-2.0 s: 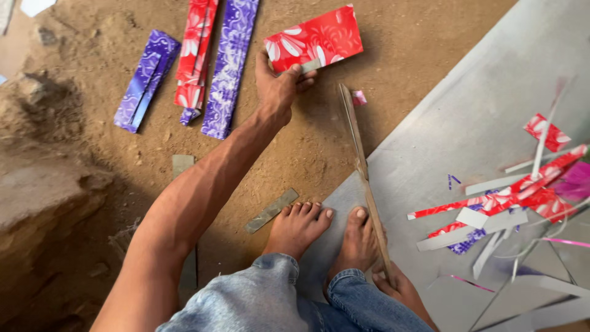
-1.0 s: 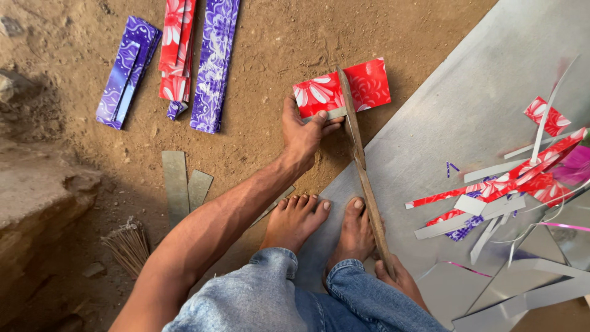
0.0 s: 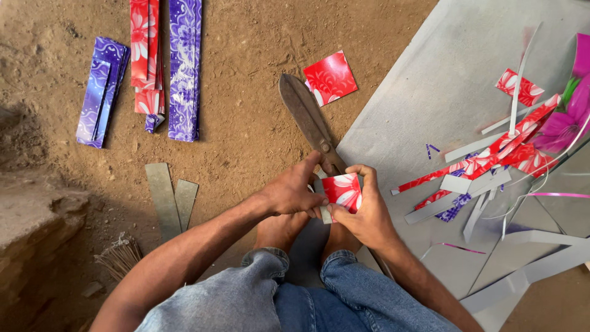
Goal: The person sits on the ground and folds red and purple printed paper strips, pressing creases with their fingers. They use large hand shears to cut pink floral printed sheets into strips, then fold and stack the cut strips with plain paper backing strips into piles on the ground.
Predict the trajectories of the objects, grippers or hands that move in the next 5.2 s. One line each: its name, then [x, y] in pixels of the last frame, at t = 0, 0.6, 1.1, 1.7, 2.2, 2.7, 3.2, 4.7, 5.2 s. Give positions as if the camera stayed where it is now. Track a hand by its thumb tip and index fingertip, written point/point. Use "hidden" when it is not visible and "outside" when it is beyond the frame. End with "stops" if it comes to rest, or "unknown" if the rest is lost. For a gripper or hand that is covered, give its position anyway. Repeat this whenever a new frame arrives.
large metal hand shears: [326, 149] [326, 149] [333, 143] [348, 150] [346, 147] [339, 153] [318, 136] stops
red sheet piece with white flowers: [343, 192] [354, 176] [295, 39] [339, 72] [339, 73] [330, 78] [319, 78] [333, 154] [323, 165]
small grey metal template strip: [323, 200] [331, 178] [273, 47] [312, 82] [315, 84] [295, 98] [253, 120] [250, 126] [302, 162]
stack of short red floral strips: hidden hidden hidden hidden hidden hidden hidden [248, 120] [236, 129]
left hand: [323, 201]/[325, 173] [327, 175]/[327, 163] [267, 43]/[258, 24] [309, 76]/[305, 66] [310, 80]/[309, 70] [288, 95]/[288, 84] [251, 131]/[246, 117] [244, 136]/[241, 127] [298, 161]/[298, 152]
right hand: [330, 206]/[349, 170] [339, 186]/[361, 158] [363, 238]/[386, 220] [374, 248]/[379, 242] [376, 245]/[383, 236] [363, 241]/[376, 249] [329, 97]/[328, 53] [341, 152]/[345, 137] [329, 162]/[333, 145]

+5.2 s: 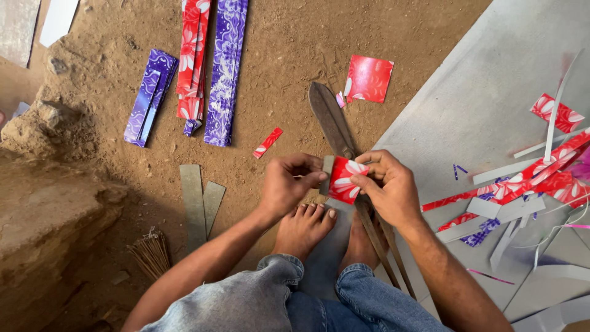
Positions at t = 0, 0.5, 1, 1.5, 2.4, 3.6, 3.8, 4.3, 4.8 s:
large metal hand shears: [346, 150] [346, 150] [346, 150] [375, 159] [372, 159] [348, 148] stops
red sheet piece with white flowers: [347, 180] [345, 186] [353, 177] [324, 47] [362, 89] [347, 92] [360, 89] [331, 165] [341, 177]
small grey metal template strip: [326, 175] [334, 182] [338, 176] [308, 54] [344, 96] [273, 135] [271, 134] [306, 153] [328, 177]
left hand: [323, 174]/[323, 165] [332, 181]/[332, 166] [336, 174]/[336, 161] [305, 51]/[302, 38] [340, 93]/[338, 80] [263, 148]/[267, 134] [262, 145]/[265, 135] [306, 166]/[306, 153] [326, 178]/[327, 166]
right hand: [354, 177]/[358, 161] [332, 203]/[339, 154] [344, 212]/[363, 162] [392, 269]/[393, 263] [397, 265]/[393, 261] [351, 110]/[353, 71] [361, 92]/[377, 64] [333, 171]/[343, 147] [337, 194]/[343, 153]

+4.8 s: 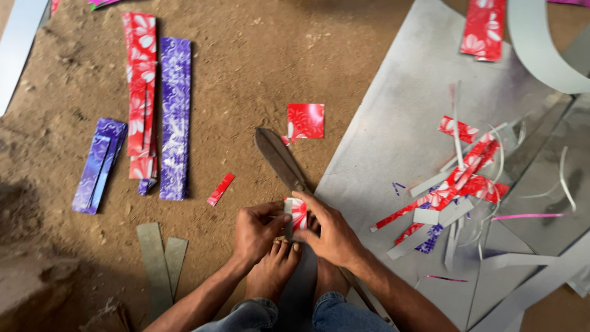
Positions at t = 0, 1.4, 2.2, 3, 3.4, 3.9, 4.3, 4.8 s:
large metal hand shears: [298, 186] [298, 186] [328, 189] [323, 194] [318, 195] [289, 189] stops
red sheet piece with white flowers: [299, 214] [325, 225] [269, 105] [298, 133] [293, 136] [291, 137] [289, 137] [320, 155]
small grey metal template strip: [289, 216] [316, 224] [263, 108] [289, 139] [286, 144] [222, 190] [223, 185] [216, 183]
left hand: [287, 217]/[286, 205] [314, 224]/[313, 213] [261, 106]/[254, 97] [285, 137]/[281, 127] [280, 140]/[277, 130] [217, 191]/[222, 182] [218, 197]/[219, 186] [209, 189]/[208, 180]
right hand: [298, 231]/[297, 192] [313, 244]/[317, 198] [376, 291]/[381, 269] [370, 290]/[369, 292] [360, 284]/[368, 296] [357, 236]/[358, 233] [297, 151]/[284, 120] [322, 154]/[329, 137]

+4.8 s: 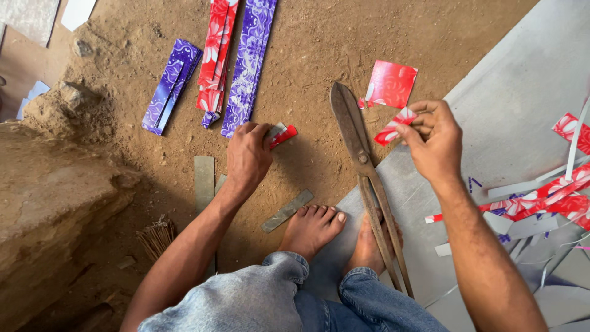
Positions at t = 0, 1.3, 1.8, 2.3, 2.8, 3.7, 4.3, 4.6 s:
large metal hand shears: [363, 159] [363, 159] [363, 159] [372, 160] [381, 166] [372, 167] [372, 163] [371, 161]
red sheet piece with white flowers: [395, 126] [357, 178] [362, 185] [330, 58] [340, 71] [358, 95] stops
small grey metal template strip: [277, 131] [349, 177] [353, 184] [321, 59] [358, 97] [311, 114] [283, 131] [281, 130]
left hand: [269, 136]/[269, 127] [345, 181]/[346, 163] [353, 181]/[353, 167] [322, 54]/[318, 44] [356, 92]/[355, 84] [308, 111]/[310, 102] [276, 140]/[276, 127] [273, 142]/[274, 128]
right hand: [398, 126]/[413, 109] [349, 199]/[359, 154] [348, 204]/[363, 153] [390, 282]/[401, 273] [401, 288]/[399, 276] [390, 275]/[402, 285] [384, 274]/[399, 282] [384, 273]/[397, 279]

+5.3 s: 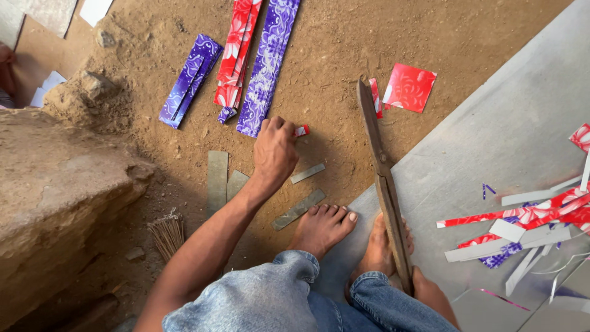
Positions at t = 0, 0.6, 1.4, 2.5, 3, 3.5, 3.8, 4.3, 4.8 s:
stack of short red floral strips: [301, 131] [374, 199] [389, 202] [378, 225] [392, 222] [371, 210] [296, 171] [205, 123] hidden
left hand: [290, 136]/[293, 130] [369, 193]/[377, 186] [379, 205]/[393, 190] [353, 174]/[374, 193] [372, 232]/[384, 210] [361, 225]/[377, 214] [328, 196]/[334, 186] [217, 124]/[209, 117] [236, 113]/[226, 107]
right hand: [396, 283]/[407, 276] [350, 226]/[375, 160] [357, 233]/[385, 168] [356, 241]/[384, 202] [369, 236]/[395, 209] [379, 222]/[384, 210] [356, 225]/[369, 189] [363, 223]/[370, 198] [364, 222]/[370, 199]

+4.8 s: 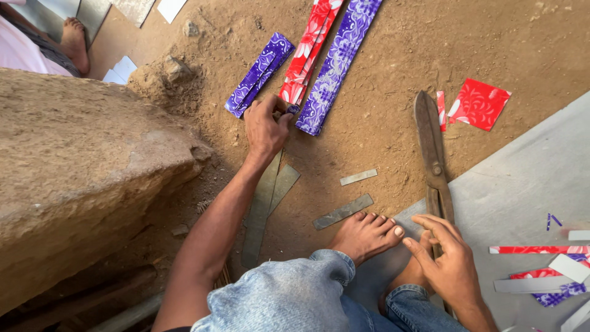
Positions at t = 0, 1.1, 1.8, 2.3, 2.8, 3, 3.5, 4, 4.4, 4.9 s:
red patterned square piece: [479, 104] [479, 104] [479, 104] [479, 104] [479, 104] [479, 104] [444, 92] [426, 127] [438, 120] [445, 124]
small folded purple floral bundle: [292, 110] [282, 120] [283, 114] [278, 119] [271, 125] [271, 125] [271, 125] [271, 125] hidden hidden
left hand: [290, 116]/[283, 109] [283, 126]/[283, 111] [287, 125]/[297, 112] [275, 127]/[279, 120] [366, 208]/[379, 188] [366, 203]/[383, 178] [309, 180]/[313, 174] [398, 113]/[400, 109] [403, 111]/[443, 101] [425, 108]/[458, 89]
right hand: [407, 240]/[416, 217] [407, 242]/[416, 220] [407, 242]/[415, 220] [408, 239]/[415, 216] [408, 230]/[405, 230] [456, 181]/[465, 146] [407, 97]/[429, 79] [414, 90]/[436, 79] [435, 121]/[450, 108] [429, 145]/[458, 107]

